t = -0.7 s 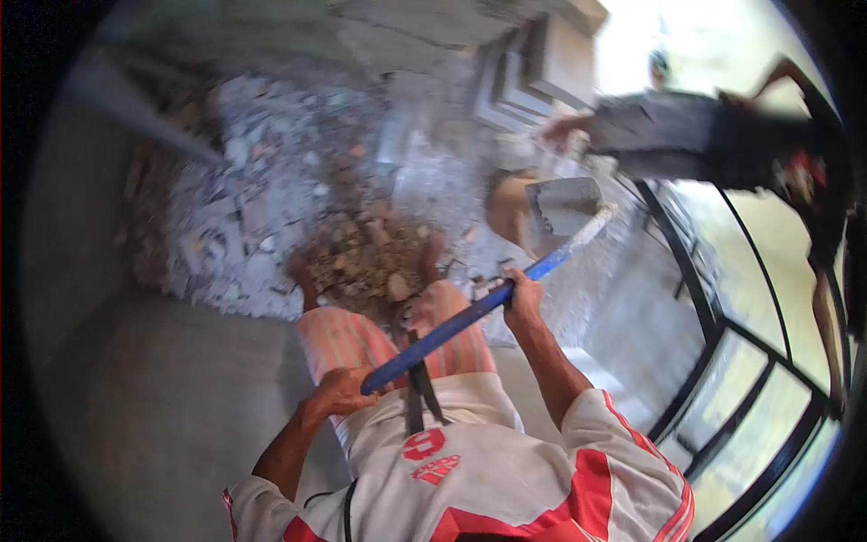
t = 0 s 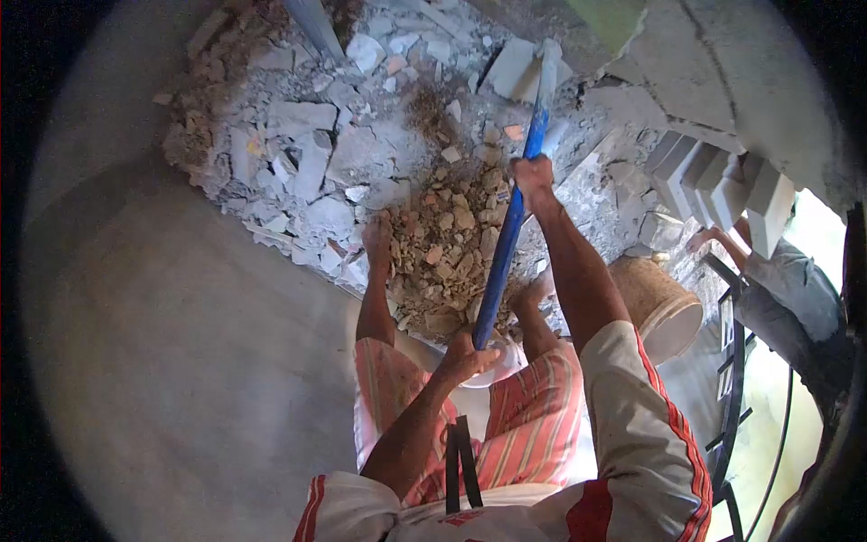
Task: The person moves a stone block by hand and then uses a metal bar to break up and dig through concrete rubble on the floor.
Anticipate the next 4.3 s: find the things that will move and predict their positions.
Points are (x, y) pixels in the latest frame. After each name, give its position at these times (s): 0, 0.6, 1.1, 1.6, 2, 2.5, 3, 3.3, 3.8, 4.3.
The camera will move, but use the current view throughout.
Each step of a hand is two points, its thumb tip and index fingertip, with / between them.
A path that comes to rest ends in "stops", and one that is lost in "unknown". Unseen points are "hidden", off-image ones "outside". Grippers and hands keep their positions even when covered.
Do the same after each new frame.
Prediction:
hoe with blue handle: (519, 203) (476, 267) (490, 280) (515, 271) (566, 301) (681, 430) (722, 517) (705, 501) (681, 461) (597, 470)
left hand: (498, 357)/(490, 345) (468, 447)/(457, 442) (509, 454)/(496, 444) (543, 423)/(535, 410) (593, 476)/(577, 416) outside/(698, 531) unknown
right hand: (516, 165)/(520, 172) (460, 257)/(464, 260) (463, 256)/(469, 255) (482, 226)/(481, 221) (526, 231)/(530, 229) (639, 318)/(640, 323) (714, 444)/(713, 443) (709, 442)/(707, 442) (693, 440)/(688, 442) (624, 456)/(622, 460)

